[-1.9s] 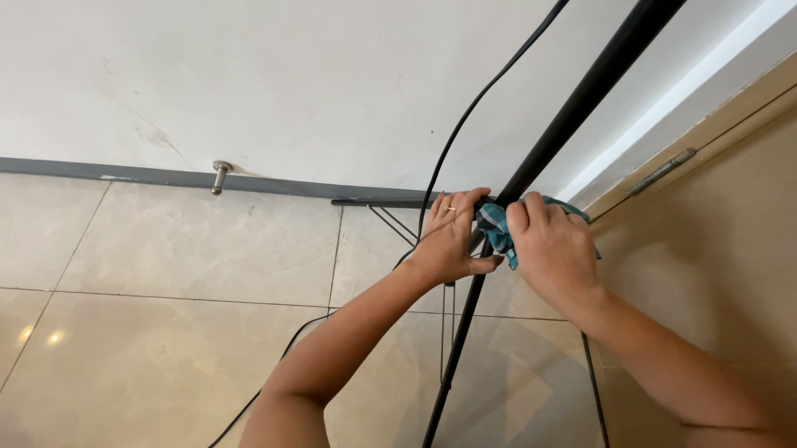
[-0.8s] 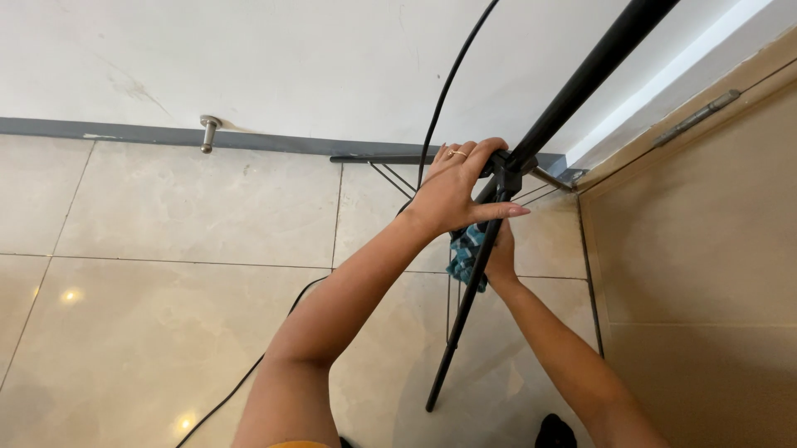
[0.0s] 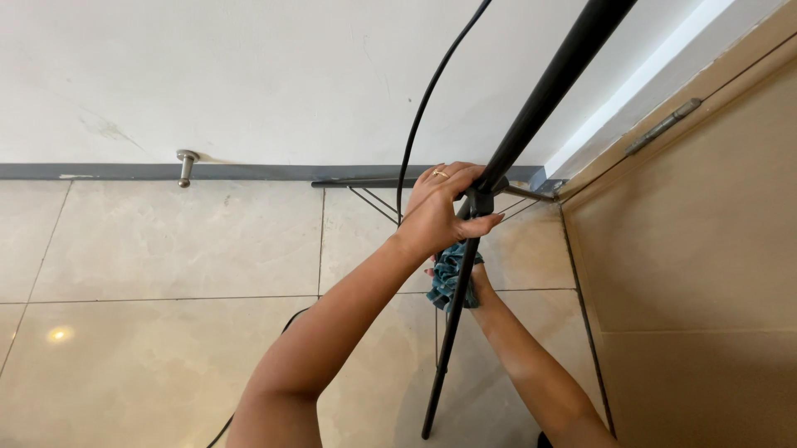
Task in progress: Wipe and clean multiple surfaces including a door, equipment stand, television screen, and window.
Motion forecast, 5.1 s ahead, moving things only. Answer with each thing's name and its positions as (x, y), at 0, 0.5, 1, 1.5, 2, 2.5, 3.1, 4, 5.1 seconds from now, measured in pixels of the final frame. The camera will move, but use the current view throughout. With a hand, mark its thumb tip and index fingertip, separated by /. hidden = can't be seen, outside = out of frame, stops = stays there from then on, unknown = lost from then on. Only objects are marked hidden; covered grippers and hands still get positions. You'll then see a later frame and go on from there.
blue plaid cloth: (453, 277) (457, 277) (460, 278) (462, 277) (462, 275) (581, 190) (532, 189) (567, 138) (546, 109)
left hand: (500, 219)/(489, 175) (501, 222)/(488, 180) (502, 224)/(488, 183) (501, 225)/(484, 180) (500, 218)/(485, 172) (504, 225)/(486, 171) (505, 228)/(483, 176) (504, 219)/(488, 168) (495, 225)/(468, 184)
right hand: (457, 241)/(440, 247) (459, 241)/(446, 254) (468, 238)/(450, 253) (463, 240)/(454, 256) (464, 240)/(459, 258) (562, 178)/(572, 144) (535, 175)/(522, 176) (599, 104)/(570, 83) (531, 82)/(548, 54)

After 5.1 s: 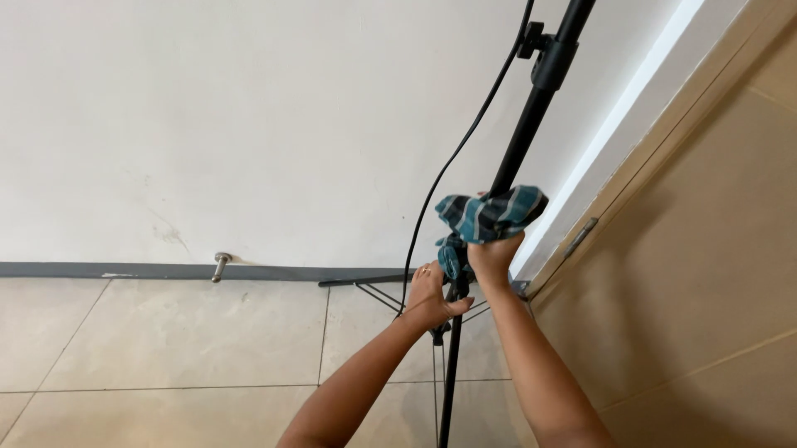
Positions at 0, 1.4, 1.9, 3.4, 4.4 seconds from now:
blue plaid cloth: (486, 220) (489, 232) (572, 264) (473, 335) outside
left hand: (469, 303)/(448, 274) (471, 315)/(449, 272) (469, 307)/(459, 266) (417, 371)/(422, 349) outside
right hand: (476, 207)/(483, 194) (479, 211)/(480, 213) (588, 246)/(571, 243) (455, 335)/(494, 301) outside

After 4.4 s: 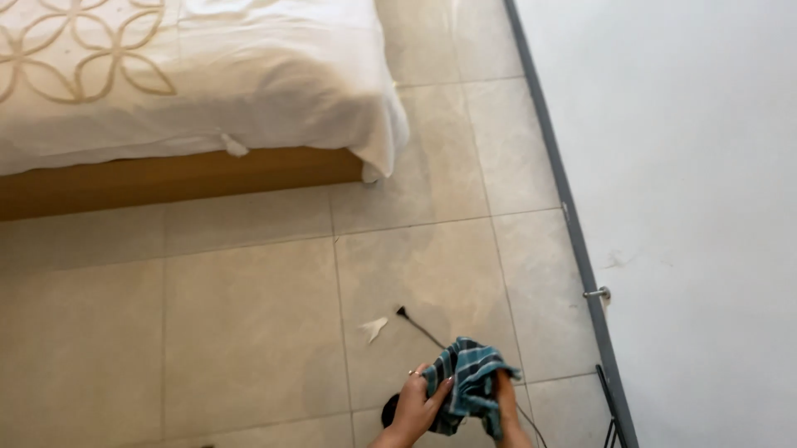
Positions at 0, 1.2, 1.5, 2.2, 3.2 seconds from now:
blue plaid cloth: (471, 382) (304, 319) (316, 313) (348, 337) outside
white tissue scrap: (375, 327) (375, 327) (375, 327) (386, 289) outside
left hand: (448, 383)/(432, 392) (317, 324)/(315, 329) (298, 310)/(300, 319) (339, 331)/(330, 336) outside
right hand: (495, 373)/(481, 370) (373, 319)/(375, 318) (354, 330)/(374, 315) (388, 280)/(384, 277) outside

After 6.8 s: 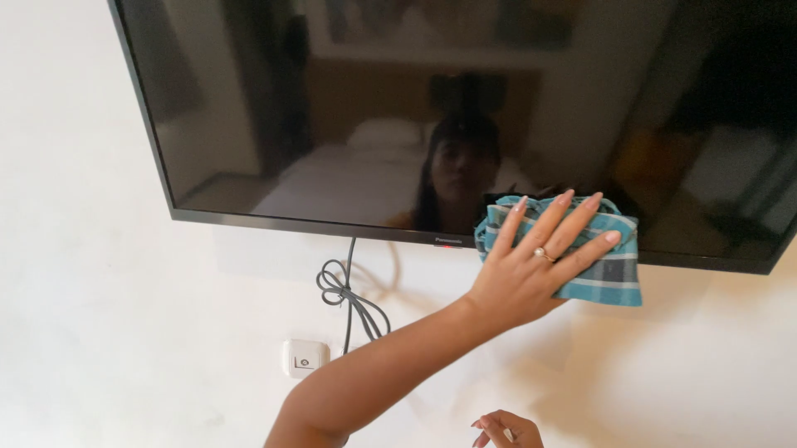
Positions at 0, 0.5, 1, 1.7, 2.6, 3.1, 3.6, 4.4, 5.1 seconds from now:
blue plaid cloth: (567, 249) (337, 137) (490, 202) (217, 168) (390, 161) (682, 234) (445, 180) (86, 301) outside
left hand: (574, 290)/(614, 235) (373, 144)/(327, 103) (506, 237)/(534, 188) (263, 195)/(220, 145) (440, 182)/(403, 132) (711, 277)/(745, 218) (474, 205)/(469, 159) (93, 300)/(75, 275) outside

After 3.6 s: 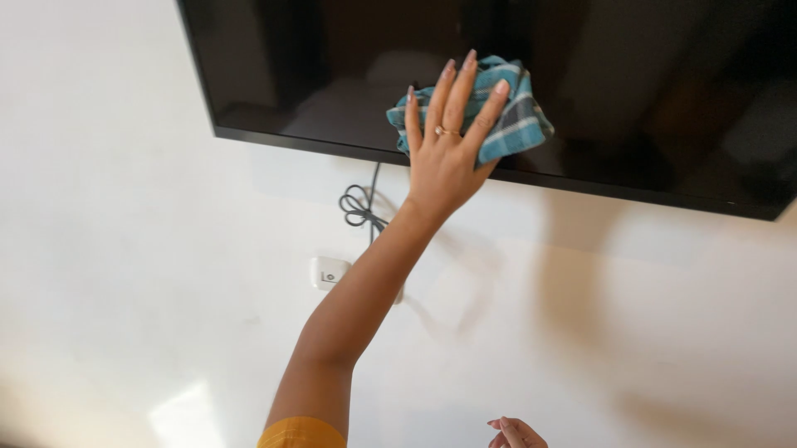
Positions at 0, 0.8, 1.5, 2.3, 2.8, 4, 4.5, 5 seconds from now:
blue plaid cloth: (479, 112) (168, 221) outside outside outside outside outside outside
white tissue scrap: hidden (286, 426) (98, 430) outside outside hidden hidden hidden
left hand: (506, 139)/(507, 89) (151, 218)/(134, 195) outside outside outside outside outside outside
right hand: (502, 416)/(494, 426) (270, 368)/(260, 388) (91, 408)/(89, 418) outside outside outside outside outside

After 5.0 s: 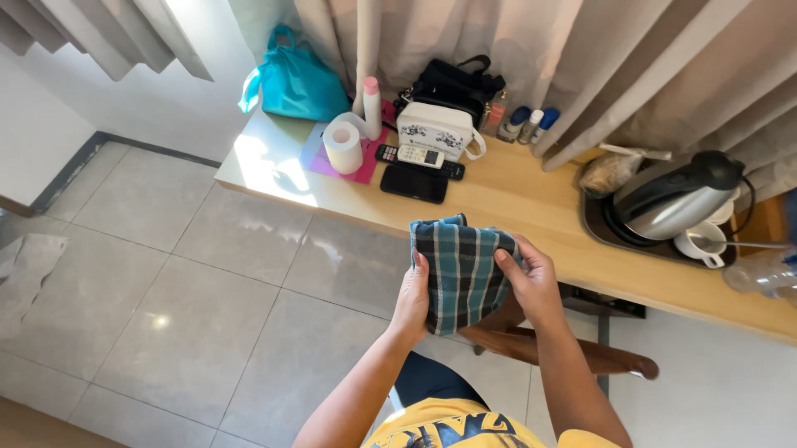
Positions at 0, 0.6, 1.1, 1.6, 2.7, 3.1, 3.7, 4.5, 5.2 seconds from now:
blue plaid cloth: (461, 274) (349, 200) (267, 156) stops
beige curtain panel: (110, 31) (110, 31) (110, 31) (110, 31) outside outside outside outside outside
left hand: (416, 252)/(448, 249) (294, 154)/(309, 154) (157, 106)/(170, 105) (125, 7)/(141, 3) outside outside outside outside outside
right hand: (495, 253)/(488, 240) (327, 170)/(331, 162) (254, 133)/(276, 115) (145, 6)/outside outside outside outside outside outside

